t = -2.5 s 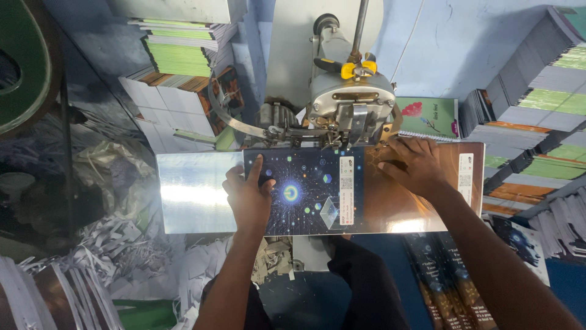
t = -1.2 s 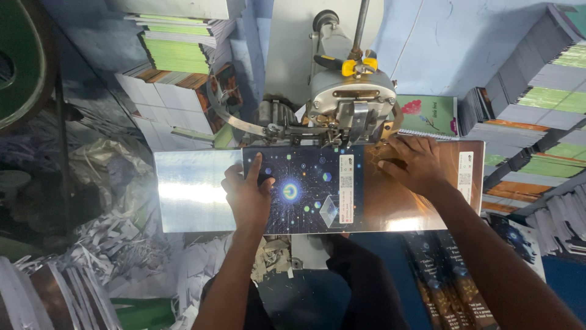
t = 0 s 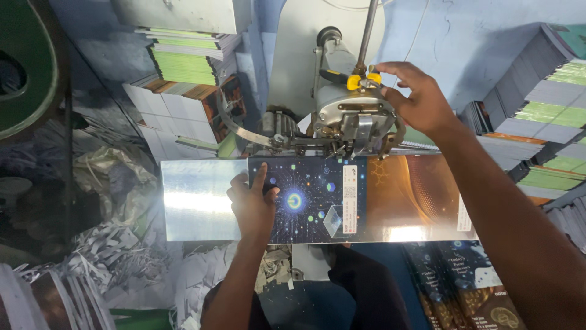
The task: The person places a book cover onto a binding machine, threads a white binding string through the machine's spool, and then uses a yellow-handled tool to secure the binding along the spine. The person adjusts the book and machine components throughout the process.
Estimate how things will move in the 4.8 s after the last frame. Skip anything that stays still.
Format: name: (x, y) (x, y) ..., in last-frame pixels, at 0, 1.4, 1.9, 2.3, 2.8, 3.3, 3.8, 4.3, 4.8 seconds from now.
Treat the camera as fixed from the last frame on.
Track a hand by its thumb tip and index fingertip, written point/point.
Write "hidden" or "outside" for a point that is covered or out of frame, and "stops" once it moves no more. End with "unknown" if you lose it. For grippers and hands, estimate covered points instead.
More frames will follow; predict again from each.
yellow and black handled pliers: (354, 81) (341, 160) (315, 187) (310, 179) (306, 177) (310, 177) stops
left hand: (276, 192)/(263, 166) (292, 176)/(301, 174) (317, 199)/(318, 198) (315, 198)/(313, 203) (317, 191)/(314, 198) (322, 199)/(319, 190) stops
right hand: (383, 93)/(378, 69) (360, 141)/(345, 136) (327, 169)/(316, 175) (310, 172)/(304, 177) (307, 168)/(303, 178) (304, 169)/(306, 180) (307, 169)/(304, 175) stops

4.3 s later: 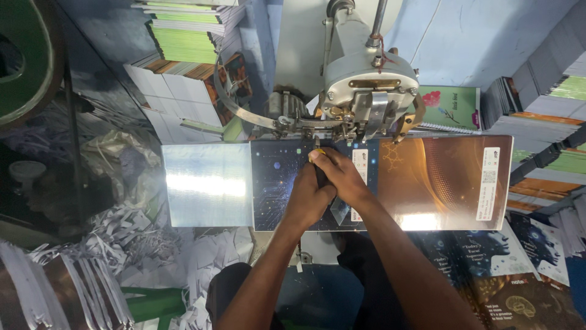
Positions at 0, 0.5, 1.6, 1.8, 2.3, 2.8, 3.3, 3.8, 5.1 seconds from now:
yellow and black handled pliers: (320, 164) (320, 164) (322, 178) (321, 178) (321, 176) (316, 167) (317, 163) stops
left hand: (330, 188)/(322, 171) (332, 189)/(324, 173) (304, 141)/(300, 142) (307, 140)/(302, 147) (326, 174)/(319, 184) (324, 187)/(328, 186) (322, 187)/(325, 190) (322, 186)/(327, 187) (328, 186)/(320, 167)
right hand: (315, 156)/(310, 159) (315, 156)/(310, 161) (314, 158)/(309, 161) (316, 159)/(309, 159) (314, 157)/(313, 160) (324, 147)/(321, 156) (343, 146)/(334, 147) (343, 150)/(333, 151) (317, 158)/(313, 156)

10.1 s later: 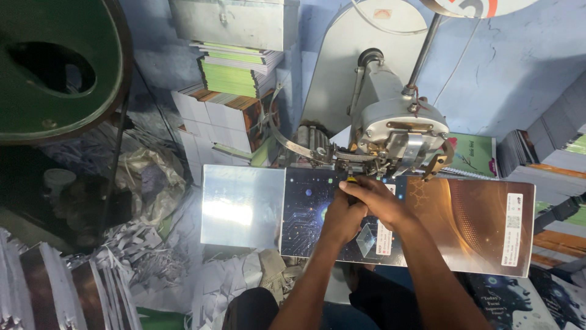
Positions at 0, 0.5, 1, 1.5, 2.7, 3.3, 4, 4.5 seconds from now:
yellow and black handled pliers: (352, 188) (354, 189) (354, 188) (355, 187) (349, 188) (352, 191) (353, 192) (337, 199)
left hand: (365, 205)/(350, 191) (363, 207)/(346, 192) (360, 207)/(344, 194) (362, 207)/(345, 195) (361, 205)/(353, 196) (363, 207)/(350, 196) (363, 211)/(350, 201) (349, 219)/(338, 207)
right hand: (345, 185)/(342, 189) (348, 183)/(345, 187) (348, 183)/(343, 189) (350, 183)/(345, 187) (363, 111)/(357, 111) (296, 83)/(294, 75) (288, 78)/(290, 79) (329, 116)/(326, 96)

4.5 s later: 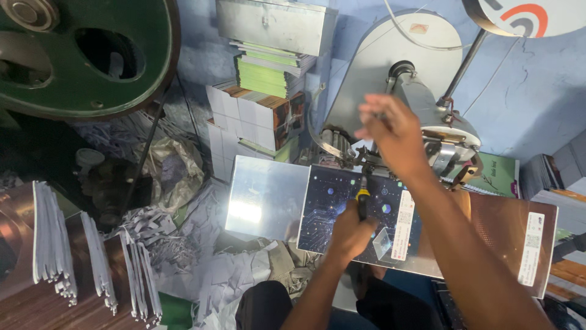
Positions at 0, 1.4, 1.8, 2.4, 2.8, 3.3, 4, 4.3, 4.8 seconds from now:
yellow and black handled pliers: (363, 200) (353, 190) (353, 189) (355, 186) (358, 186) (357, 187) (349, 205) (349, 204) (348, 187)
left hand: (374, 219)/(362, 208) (363, 207)/(355, 198) (365, 205)/(347, 196) (369, 209)/(363, 201) (370, 207)/(360, 199) (369, 208)/(357, 193) (358, 208)/(355, 195) (357, 205)/(359, 199) (360, 196)/(359, 200)
right hand: (369, 119)/(368, 99) (370, 193)/(363, 195) (351, 188)/(349, 188) (343, 186)/(343, 197) (347, 187)/(345, 199) (346, 188)/(345, 197) (343, 185)/(348, 209) (347, 186)/(348, 207) (363, 189)/(354, 202)

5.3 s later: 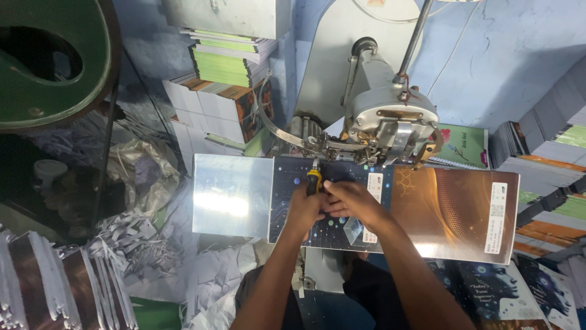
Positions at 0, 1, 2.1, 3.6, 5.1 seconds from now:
yellow and black handled pliers: (314, 181) (316, 194) (338, 178) (339, 180) (332, 190)
left hand: (324, 195)/(325, 194) (323, 205)/(326, 202) (344, 197)/(344, 197) (347, 193)/(350, 197) (343, 196)/(340, 201)
right hand: (330, 183)/(325, 193) (339, 168)/(330, 164) (369, 179)/(362, 170) (341, 179)/(341, 180) (333, 189)/(339, 185)

